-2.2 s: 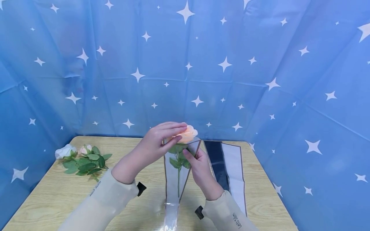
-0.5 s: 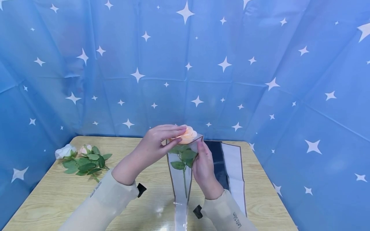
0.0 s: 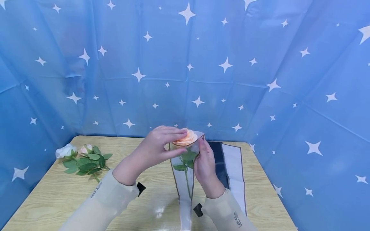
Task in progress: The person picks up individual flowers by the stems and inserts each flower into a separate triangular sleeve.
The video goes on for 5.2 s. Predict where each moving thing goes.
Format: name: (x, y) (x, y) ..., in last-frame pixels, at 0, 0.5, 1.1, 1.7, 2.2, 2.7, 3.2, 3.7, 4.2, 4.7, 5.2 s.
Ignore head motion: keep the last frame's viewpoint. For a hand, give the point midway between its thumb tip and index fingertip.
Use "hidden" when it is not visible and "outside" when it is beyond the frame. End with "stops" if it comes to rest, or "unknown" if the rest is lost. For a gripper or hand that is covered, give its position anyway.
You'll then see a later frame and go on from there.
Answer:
peach rose: (185, 158) (183, 161) (182, 163) (183, 163) (182, 163) (183, 158) (184, 158) (182, 157) (174, 152) stops
white triangular sleeve with brown trim: (184, 175) (183, 176) (183, 175) (184, 175) (183, 175) (183, 172) (183, 171) (179, 170) (174, 167) stops
left hand: (191, 144) (190, 148) (191, 145) (189, 141) (188, 141) (182, 131) (177, 147) (175, 146) (169, 141) (165, 136) (165, 133)
right hand: (202, 136) (199, 137) (199, 138) (197, 142) (198, 144) (202, 140) (203, 141) (201, 139) (189, 157) (188, 167) (188, 165)

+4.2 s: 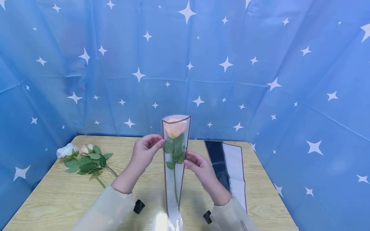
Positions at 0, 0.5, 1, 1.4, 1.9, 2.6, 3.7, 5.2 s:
peach rose: (175, 151) (174, 150) (175, 149) (175, 145) (179, 136) (180, 126) (164, 154) (164, 157)
white triangular sleeve with brown trim: (175, 166) (174, 165) (174, 164) (175, 159) (177, 150) (176, 143) (167, 176) (167, 179)
left hand: (169, 141) (166, 136) (165, 132) (164, 130) (165, 136) (172, 170) (169, 184) (167, 184)
right hand: (189, 157) (188, 166) (188, 165) (190, 160) (191, 151) (191, 141) (177, 157) (176, 176)

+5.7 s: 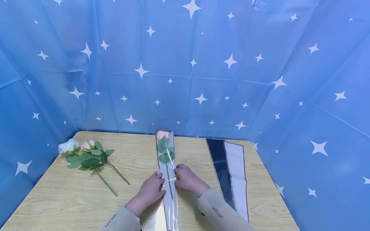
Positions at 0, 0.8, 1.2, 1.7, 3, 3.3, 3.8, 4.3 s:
white rose: (84, 160) (84, 160) (84, 160) (84, 160) (81, 163) (81, 160) (80, 158) (77, 148)
left hand: (169, 187) (139, 170) (110, 171) (101, 178) (97, 177) (95, 171) (91, 167) (91, 159)
right hand: (178, 177) (211, 170) (240, 172) (250, 177) (254, 178) (255, 173) (254, 165) (249, 154)

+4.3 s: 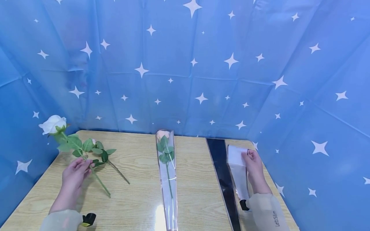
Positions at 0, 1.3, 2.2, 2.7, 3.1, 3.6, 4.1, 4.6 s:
white rose: (77, 148) (94, 138) (97, 138) (101, 137) (101, 137) (103, 137) (104, 135) (115, 118)
white triangular sleeve with brown trim: (239, 171) (218, 159) (215, 162) (211, 165) (210, 163) (208, 167) (204, 167) (196, 169)
left hand: (91, 159) (108, 154) (111, 154) (114, 155) (115, 154) (116, 154) (117, 153) (132, 138)
right hand: (249, 154) (230, 147) (224, 145) (223, 146) (221, 145) (216, 147) (214, 147) (203, 152)

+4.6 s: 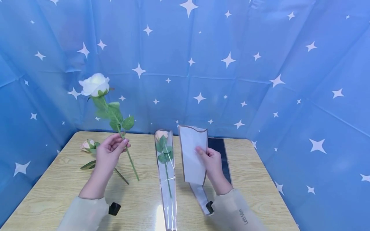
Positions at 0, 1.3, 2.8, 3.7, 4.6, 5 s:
white rose: (113, 118) (106, 78) (145, 94) (161, 100) (165, 109) (165, 109)
white triangular sleeve with brown trim: (195, 168) (184, 170) (180, 170) stops
left hand: (130, 138) (140, 100) (167, 118) (175, 125) (176, 128) (173, 125)
right hand: (202, 151) (189, 158) (185, 156) (183, 155) stops

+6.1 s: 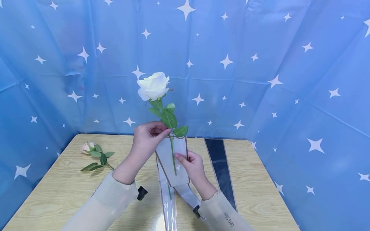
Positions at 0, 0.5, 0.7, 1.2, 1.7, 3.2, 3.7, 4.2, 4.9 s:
white rose: (165, 117) (166, 120) (165, 121) (164, 122) (168, 122) (163, 123) (160, 125) (160, 126) (167, 132)
left hand: (174, 130) (174, 132) (173, 134) (172, 135) (175, 136) (158, 116) (154, 114) (156, 115) (166, 122)

